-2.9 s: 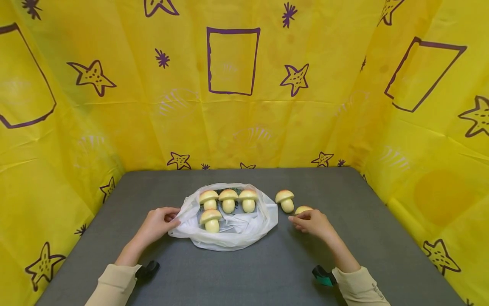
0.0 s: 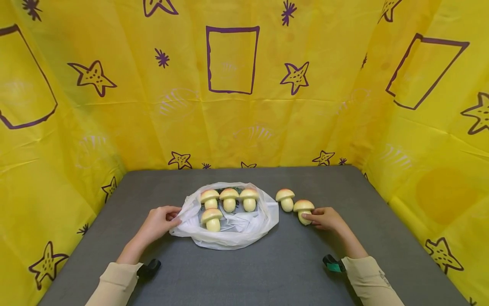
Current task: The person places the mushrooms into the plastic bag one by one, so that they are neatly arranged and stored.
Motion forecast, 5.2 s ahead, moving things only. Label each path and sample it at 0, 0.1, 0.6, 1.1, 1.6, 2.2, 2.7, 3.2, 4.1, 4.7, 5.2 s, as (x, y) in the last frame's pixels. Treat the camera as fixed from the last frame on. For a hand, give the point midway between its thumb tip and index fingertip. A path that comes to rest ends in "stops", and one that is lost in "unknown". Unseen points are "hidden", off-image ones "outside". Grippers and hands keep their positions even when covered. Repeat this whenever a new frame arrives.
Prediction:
pale yellow toy mushroom: (304, 212) (304, 212) (305, 212) (306, 211) (304, 210) (298, 206) (291, 204) (285, 202) (268, 200) (255, 201) (247, 203)
right hand: (307, 217) (306, 217) (308, 217) (308, 217) (305, 217) (298, 214) (292, 212) (284, 209) (268, 208) (255, 209) (247, 213)

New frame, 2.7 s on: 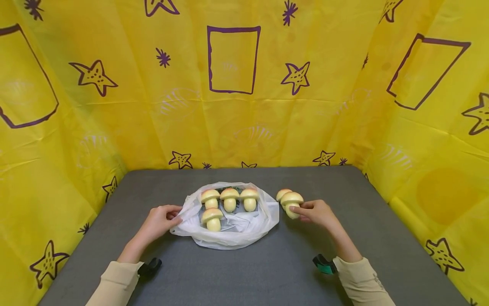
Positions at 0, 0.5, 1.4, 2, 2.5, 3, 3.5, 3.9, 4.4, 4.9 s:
pale yellow toy mushroom: (292, 204) (285, 202) (269, 200) (256, 201) (248, 203) (242, 207) (236, 212) (235, 217) (233, 219) (233, 220)
right hand: (292, 212) (285, 209) (269, 208) (256, 209) (247, 213) (240, 216) (235, 221) (233, 225) (232, 229) (233, 231)

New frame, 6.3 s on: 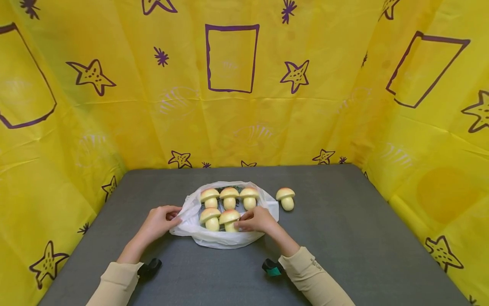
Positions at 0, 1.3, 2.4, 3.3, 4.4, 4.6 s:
right hand: (233, 226) (271, 206) (290, 202) (286, 205) stops

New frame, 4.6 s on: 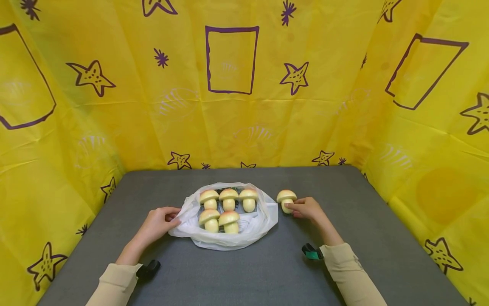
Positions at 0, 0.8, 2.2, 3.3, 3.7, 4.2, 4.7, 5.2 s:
pale yellow toy mushroom: (287, 201) (288, 202) (277, 203) (262, 205) (257, 206) (251, 209) (250, 215) (251, 217)
right hand: (286, 208) (288, 210) (277, 212) (262, 214) (256, 215) (250, 219) (250, 223) (251, 226)

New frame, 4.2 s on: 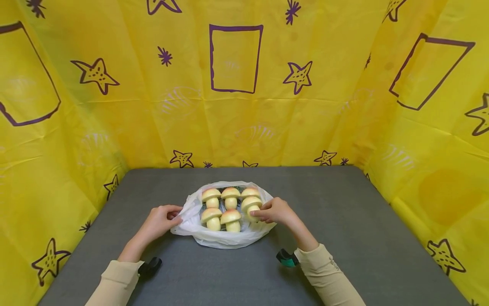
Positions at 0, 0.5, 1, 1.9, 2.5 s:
pale yellow toy mushroom: (253, 208) (252, 214) (253, 216) stops
right hand: (252, 218) (252, 222) (253, 225) (255, 228) (256, 228)

